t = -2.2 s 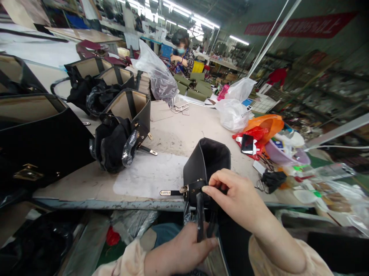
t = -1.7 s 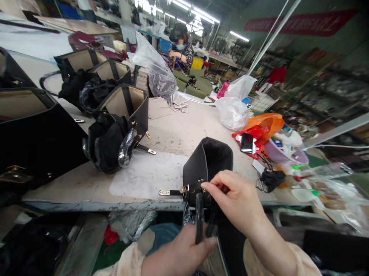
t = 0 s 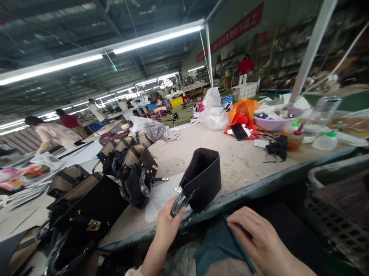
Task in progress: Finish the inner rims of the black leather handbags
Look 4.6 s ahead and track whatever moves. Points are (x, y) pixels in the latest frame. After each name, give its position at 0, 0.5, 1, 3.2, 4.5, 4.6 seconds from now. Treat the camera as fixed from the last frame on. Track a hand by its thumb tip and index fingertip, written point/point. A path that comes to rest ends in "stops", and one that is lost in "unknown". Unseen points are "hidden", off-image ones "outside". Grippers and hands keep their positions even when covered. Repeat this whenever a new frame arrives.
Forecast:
black leather handbag: (200, 182) (200, 183) (191, 188) (206, 186) (207, 188) (209, 188)
left hand: (182, 208)/(181, 200) (175, 200)/(175, 190) (177, 202)/(176, 186) (195, 184)/(194, 183) (196, 183)/(197, 180) (196, 184)/(197, 181)
right hand: (235, 226)/(227, 224) (240, 227)/(233, 224) (197, 171)/(188, 162) unknown

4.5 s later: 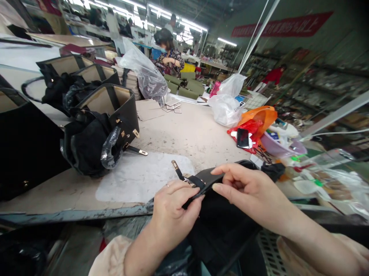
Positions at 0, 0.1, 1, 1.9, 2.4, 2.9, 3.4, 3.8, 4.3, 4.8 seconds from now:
black leather handbag: (222, 216) (224, 216) (226, 222) (226, 223) (225, 222) (227, 220) (229, 213) (228, 214) (228, 208) (223, 203)
left hand: (200, 195)/(204, 191) (201, 196)/(204, 193) (204, 202)/(207, 203) (205, 203)/(208, 205) (206, 203)/(208, 206) (204, 201)/(207, 198) (198, 197)/(198, 198) (198, 196)/(204, 193) (202, 190)/(214, 186) (169, 179)/(169, 185)
right hand: (217, 185)/(213, 182) (215, 184)/(210, 185) (210, 197)/(215, 202) (211, 199)/(213, 202) (211, 199)/(215, 204) (220, 194)/(210, 191) (209, 188)/(200, 182) (210, 186)/(202, 184) (211, 181)/(208, 185) (207, 180)/(202, 175)

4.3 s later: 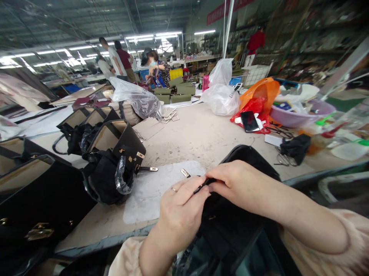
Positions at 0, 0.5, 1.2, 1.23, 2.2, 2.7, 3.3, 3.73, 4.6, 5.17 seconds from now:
black leather handbag: (234, 209) (230, 204) (230, 204) (230, 204) (229, 197) (226, 178) (218, 173) (219, 173) (219, 177) (219, 159)
left hand: (204, 196)/(212, 189) (171, 193)/(174, 197) (200, 176)/(197, 189) (199, 178)/(196, 191) (198, 178)/(200, 176) (196, 169)/(196, 169) (188, 171)/(192, 162) (189, 168)/(193, 158) (192, 167)/(191, 163) (193, 170)/(195, 178)
right hand: (212, 184)/(211, 188) (208, 183)/(203, 180) (209, 185)/(212, 187) (209, 185)/(211, 187) (208, 176)/(204, 174) (258, 176)/(254, 160) (249, 175)/(242, 168) (249, 174)/(243, 171) (251, 172)/(244, 164) (211, 176)/(186, 165)

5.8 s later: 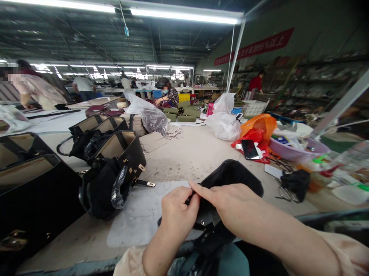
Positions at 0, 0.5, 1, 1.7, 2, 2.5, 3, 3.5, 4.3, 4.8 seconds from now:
black leather handbag: (225, 181) (223, 213) (221, 212) (222, 214) (221, 214) (224, 214) (225, 214) (224, 214) (230, 213) (225, 200)
left hand: (196, 193)/(196, 200) (202, 197)/(201, 200) (202, 199)/(203, 201) (202, 199)/(204, 199) (202, 199)/(204, 201) (203, 201)/(205, 200) (204, 201)/(206, 198) (202, 201)/(206, 190) (195, 198)/(193, 196) (184, 234)/(185, 201)
right hand: (221, 204)/(192, 183) (203, 190)/(201, 187) (204, 191)/(203, 193) (204, 193)/(201, 196) (202, 194)/(201, 194) (204, 193)/(200, 194) (209, 192)/(200, 194) (213, 193)/(197, 194) (218, 189)/(206, 187) (257, 207)/(264, 184)

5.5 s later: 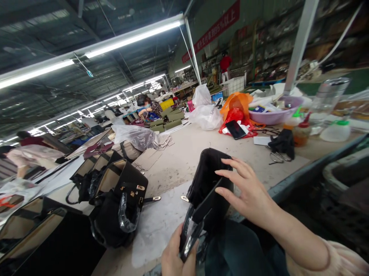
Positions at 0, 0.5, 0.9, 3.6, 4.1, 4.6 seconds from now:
black leather handbag: (208, 193) (211, 194) (215, 183) (239, 214) (214, 205) (205, 196)
left hand: (193, 238)/(185, 224) (204, 238)/(199, 251) (209, 239)/(205, 255) (231, 268)/outside (198, 273)/(188, 239) (205, 241)/(198, 211)
right hand: (221, 188)/(217, 173) (219, 198)/(210, 177) (210, 227)/(195, 214) (264, 267)/(252, 227) (233, 244)/(226, 213) (215, 230)/(200, 206)

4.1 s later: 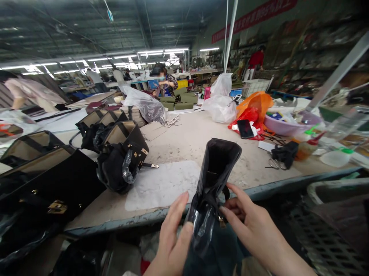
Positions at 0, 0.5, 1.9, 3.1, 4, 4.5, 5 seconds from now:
black leather handbag: (216, 178) (212, 167) (211, 167) (212, 172) (211, 166) stops
left hand: (191, 218)/(186, 196) (202, 199)/(202, 178) (200, 200)/(205, 180) (200, 198)/(201, 177) (201, 182)/(200, 171) (200, 185)/(200, 172) (201, 182)/(200, 171)
right hand: (225, 207)/(224, 186) (214, 194)/(208, 172) (209, 188)/(209, 169) (213, 172)/(201, 162) (205, 170)/(196, 168) stops

